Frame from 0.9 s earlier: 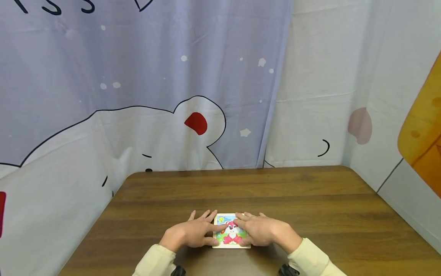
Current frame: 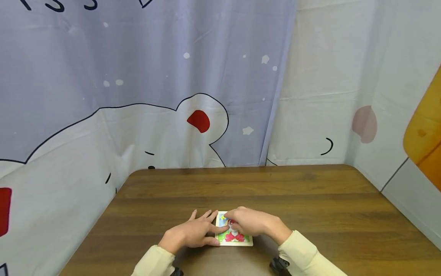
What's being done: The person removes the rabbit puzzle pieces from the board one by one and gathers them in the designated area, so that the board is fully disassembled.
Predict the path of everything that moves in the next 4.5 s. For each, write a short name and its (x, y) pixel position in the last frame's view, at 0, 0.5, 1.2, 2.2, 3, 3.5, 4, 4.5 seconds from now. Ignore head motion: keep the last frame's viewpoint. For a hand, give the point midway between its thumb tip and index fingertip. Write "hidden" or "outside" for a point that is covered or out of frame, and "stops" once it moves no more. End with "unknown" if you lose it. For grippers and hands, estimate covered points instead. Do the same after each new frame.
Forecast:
blue corner puzzle piece with yellow sun: (223, 218) (223, 218) (225, 217) (234, 211) (263, 218) (262, 218) (261, 213) (261, 212)
right hand: (225, 221) (222, 215) (222, 217) (233, 208) (262, 211) (259, 219) (258, 215) (257, 214)

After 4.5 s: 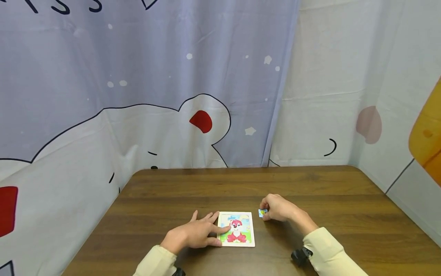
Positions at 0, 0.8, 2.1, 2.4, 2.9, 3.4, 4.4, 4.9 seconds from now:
blue and pink edge puzzle piece with top of rabbit's head: (234, 219) (234, 219) (234, 219) (233, 216) (234, 215) (235, 212) (269, 204) (277, 212)
right hand: (259, 214) (239, 215) (229, 221) (229, 219) (229, 217) (230, 213) (262, 201) (272, 209)

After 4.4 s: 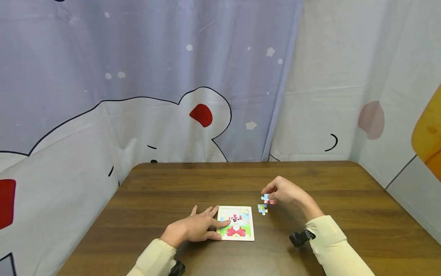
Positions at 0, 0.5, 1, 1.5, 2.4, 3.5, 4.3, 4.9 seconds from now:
blue and pink edge puzzle piece with top of rabbit's head: (269, 199) (277, 207) stops
right hand: (262, 196) (272, 205) (271, 206) (271, 206) (271, 205) (272, 205) (270, 206) (267, 201)

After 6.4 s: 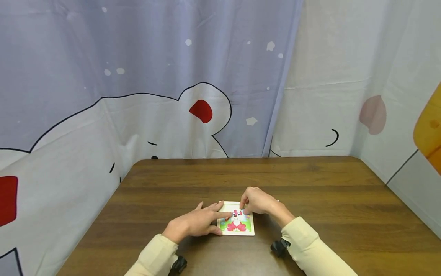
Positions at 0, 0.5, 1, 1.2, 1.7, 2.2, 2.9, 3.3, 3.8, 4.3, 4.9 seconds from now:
pale yellow and blue corner puzzle piece: (245, 209) (245, 209) (245, 209) (245, 209) (245, 209) (245, 207) (248, 204) (278, 198) (293, 204) (292, 204) (288, 205)
right hand: (240, 210) (240, 211) (240, 210) (240, 209) (241, 211) (240, 210) (243, 201) (271, 196) (288, 201) (287, 202) (284, 202)

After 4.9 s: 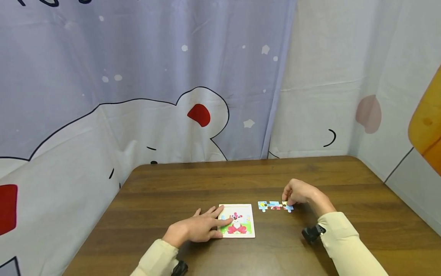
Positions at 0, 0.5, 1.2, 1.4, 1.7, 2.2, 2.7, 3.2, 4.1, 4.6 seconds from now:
right hand: (284, 203) (284, 203) (284, 202) (283, 194) (259, 198) (236, 216) (234, 216) (228, 214) (227, 212) (226, 216)

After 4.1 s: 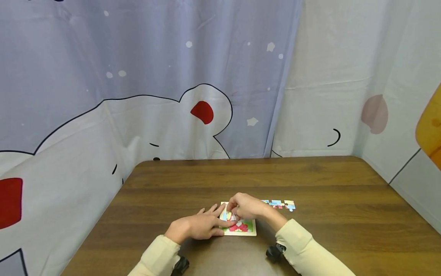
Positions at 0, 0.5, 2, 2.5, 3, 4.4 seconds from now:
light blue edge puzzle piece with rabbit's ear: (227, 216) (226, 215) (265, 214) stops
right hand: (229, 210) (228, 214) (261, 210) (265, 213) (265, 212) (251, 208)

